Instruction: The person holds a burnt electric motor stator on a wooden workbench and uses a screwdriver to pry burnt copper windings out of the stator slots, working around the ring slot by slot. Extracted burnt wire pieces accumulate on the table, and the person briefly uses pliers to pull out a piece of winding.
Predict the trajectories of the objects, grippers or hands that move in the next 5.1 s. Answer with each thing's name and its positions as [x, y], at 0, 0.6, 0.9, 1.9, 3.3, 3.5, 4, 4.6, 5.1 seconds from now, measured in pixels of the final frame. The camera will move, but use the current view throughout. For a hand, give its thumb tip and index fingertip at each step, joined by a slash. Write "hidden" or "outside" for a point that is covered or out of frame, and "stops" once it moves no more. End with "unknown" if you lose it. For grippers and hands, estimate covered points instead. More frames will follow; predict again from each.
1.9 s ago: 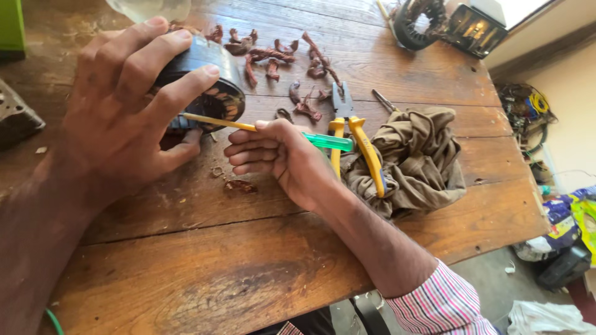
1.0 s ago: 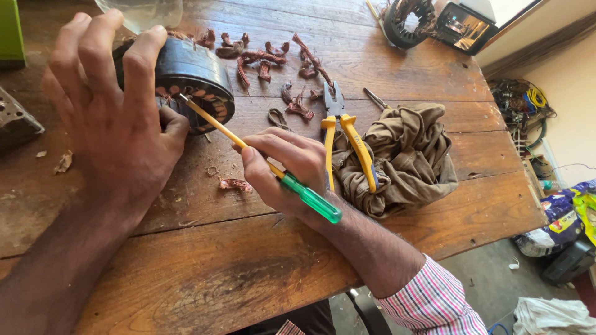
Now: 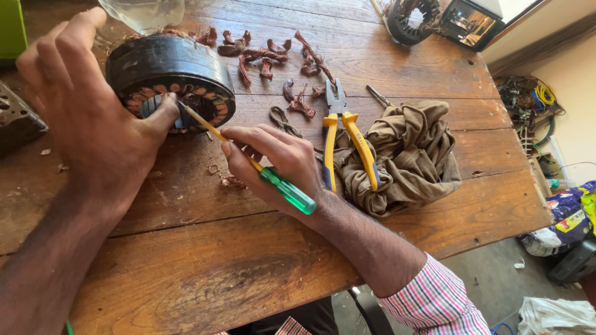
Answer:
black cylindrical motor stator with copper windings: [170, 84] [167, 87] [168, 89] [148, 89] [149, 93] [155, 90] [173, 81] [182, 86] [173, 89]
screwdriver with green handle and yellow shaft: [248, 158] [234, 166] [235, 169] [206, 194] [230, 193] [229, 193] [237, 181] [268, 130] [274, 140]
left hand: [158, 104]/[95, 42] [147, 103]/[81, 40] [154, 98]/[84, 42] [159, 117]/[98, 62] [145, 116]/[110, 92] [161, 131]/[129, 113] [189, 116]/[170, 112] [184, 119]/[179, 122] [175, 121]/[168, 123]
right hand: [227, 147]/[225, 129] [215, 166]/[215, 152] [225, 172]/[217, 153] [203, 195]/[191, 178] [227, 189]/[211, 185] [225, 190]/[209, 185] [231, 177]/[215, 166] [273, 124]/[248, 123] [272, 133]/[247, 134]

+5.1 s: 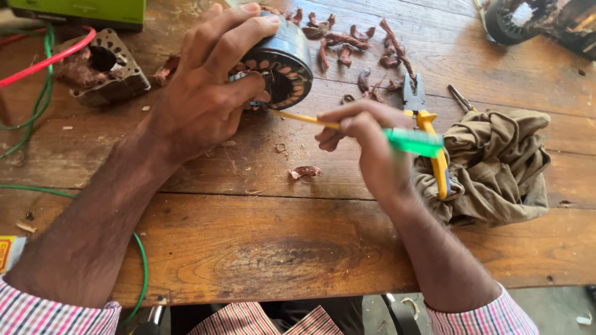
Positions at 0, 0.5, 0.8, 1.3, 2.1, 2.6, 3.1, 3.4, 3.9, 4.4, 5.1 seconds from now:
black cylindrical motor stator with copper windings: [264, 63] [244, 56] [243, 50] [239, 50] [245, 51] [243, 50] [244, 53] [247, 55] [266, 41] [253, 46] [233, 46]
screwdriver with green handle and yellow shaft: [354, 129] [290, 169] [290, 158] [285, 156] [291, 157] [291, 155] [295, 155] [289, 160] [320, 139] [285, 167] [296, 146]
left hand: [259, 95]/[252, 97] [236, 110]/[246, 74] [247, 120]/[254, 68] [228, 105]/[247, 69] [233, 107]/[247, 69] [230, 107]/[245, 64] [234, 108]/[243, 67] [237, 103]/[247, 71] [249, 105]/[265, 59] [241, 102]/[258, 67] [222, 89]/[237, 64]
right hand: [353, 121]/[327, 119] [282, 164]/[270, 149] [281, 149]/[267, 133] [273, 146]/[256, 129] [282, 146]/[260, 128] [283, 145]/[261, 127] [289, 145]/[265, 127] [281, 152]/[257, 132] [313, 130]/[292, 117] [283, 179]/[253, 142] [284, 128]/[268, 118]

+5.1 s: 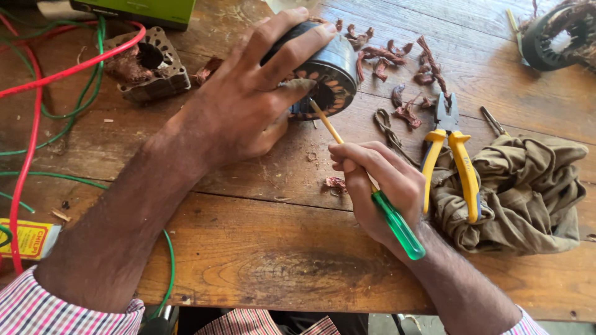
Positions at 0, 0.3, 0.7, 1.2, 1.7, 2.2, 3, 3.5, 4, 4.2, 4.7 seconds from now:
black cylindrical motor stator with copper windings: [308, 71] [318, 76] [326, 81] [331, 79] [332, 74] [334, 78] [329, 83] [330, 86] [330, 84] [329, 85] [328, 91]
screwdriver with green handle and yellow shaft: [365, 177] [379, 183] [391, 191] [390, 187] [397, 180] [394, 184] [389, 192] [390, 196] [388, 199] [385, 201] [382, 208]
left hand: [290, 110]/[310, 88] [296, 114]/[325, 93] [313, 110]/[329, 97] [321, 123]/[327, 89] [322, 119]/[311, 96] [327, 111]/[317, 94] [329, 122]/[312, 98] [331, 91]/[321, 83] [318, 108]/[292, 104] [327, 105]/[302, 104] [328, 111]/[313, 107]
right hand: [353, 157]/[339, 147] [368, 165]/[355, 153] [380, 172]/[368, 161] [383, 176]/[370, 162] [400, 179]/[389, 157] [396, 184]/[385, 162] [390, 190]/[378, 168] [388, 191]/[374, 172] [380, 192]/[371, 174] [376, 196]/[365, 176] [377, 205]/[364, 185]

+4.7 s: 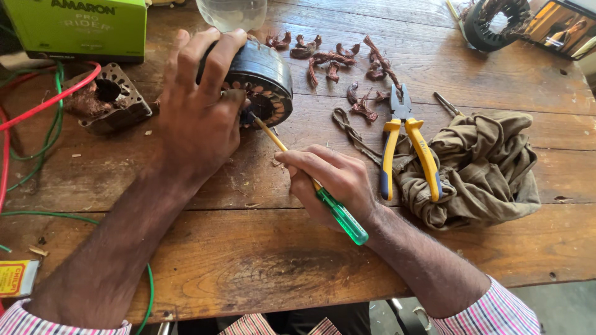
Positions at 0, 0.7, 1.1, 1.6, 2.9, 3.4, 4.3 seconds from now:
black cylindrical motor stator with copper windings: [246, 82] [249, 81] [236, 89] [159, 96] [71, 111] [119, 101] [98, 85]
screwdriver with green handle and yellow shaft: [307, 176] [297, 180] [337, 178] [399, 130] [323, 140] stops
pliers with yellow handles: [404, 136] [404, 136] [404, 136] [404, 136] [412, 119] [365, 219] [246, 186]
left hand: [249, 99]/[236, 97] [246, 95]/[239, 87] [236, 91]/[224, 97] [155, 122]/[152, 112] [105, 163]/[40, 67] [119, 122]/[92, 43] [63, 72]/[65, 31]
right hand: [300, 173]/[281, 156] [300, 168]/[284, 152] [325, 144]/[314, 149] [377, 92]/[395, 74] [366, 172]/[408, 121] [264, 331]/[260, 229] [163, 231]/[137, 229]

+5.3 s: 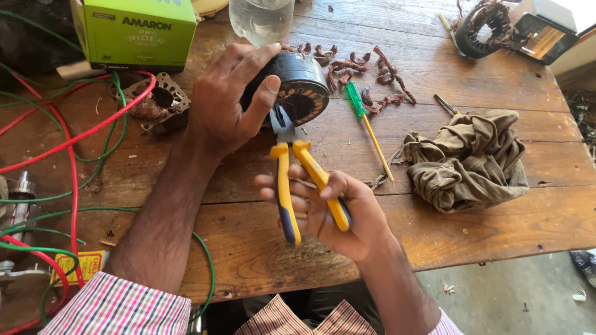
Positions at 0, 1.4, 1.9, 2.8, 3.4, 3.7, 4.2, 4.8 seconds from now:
black cylindrical motor stator with copper windings: [288, 88] [288, 107] [297, 94] [318, 100] [321, 86] [332, 74] [336, 73] [337, 73]
screwdriver with green handle and yellow shaft: [369, 129] [369, 129] [369, 129] [369, 129] [387, 127] [406, 95] [412, 151] [367, 119]
pliers with yellow handles: [295, 167] [308, 160] [321, 178] [437, 151] [443, 130] stops
left hand: [274, 80]/[276, 46] [283, 102]/[269, 64] [296, 91]/[284, 52] [323, 107]/[302, 63] [324, 89]/[309, 46] [334, 78]/[321, 38] [328, 85]/[327, 36] [332, 79]/[325, 39]
right hand: [327, 191]/[290, 173] [325, 172]/[309, 166] [349, 194]/[315, 186] [430, 169]/[445, 156] [389, 121]/[398, 107] [416, 80]/[419, 54] [422, 132]/[444, 127] [379, 111]/[391, 110]

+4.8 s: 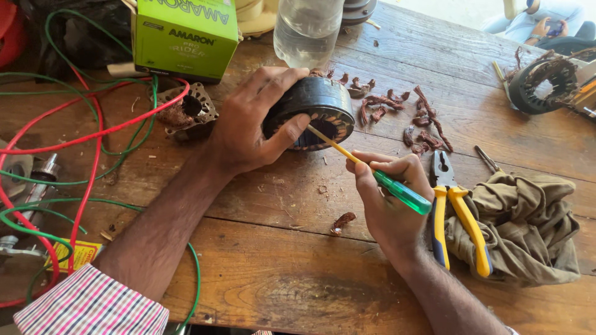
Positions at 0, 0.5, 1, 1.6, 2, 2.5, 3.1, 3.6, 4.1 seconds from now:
black cylindrical motor stator with copper windings: [311, 114] [316, 112] [309, 109] [308, 112] [308, 111] [310, 116] [313, 118] [315, 120] [324, 121]
screwdriver with green handle and yellow shaft: [367, 167] [373, 161] [364, 168] [365, 165] [367, 162] [368, 162] [369, 162] [389, 168] [392, 173]
left hand: [305, 120]/[301, 71] [311, 117]/[308, 71] [303, 114]/[300, 67] [300, 116]/[294, 70] [300, 115]/[296, 70] [302, 119]/[300, 72] [304, 120]/[304, 74] [311, 151]/[313, 78] [309, 154]/[325, 90]
right hand: [365, 166]/[379, 168] [378, 156]/[387, 163] [366, 164]/[373, 174] [369, 161]/[377, 170] [371, 160]/[380, 168] [382, 159]/[379, 162] [385, 160]/[383, 163] [403, 159]/[408, 171] [403, 165]/[408, 178]

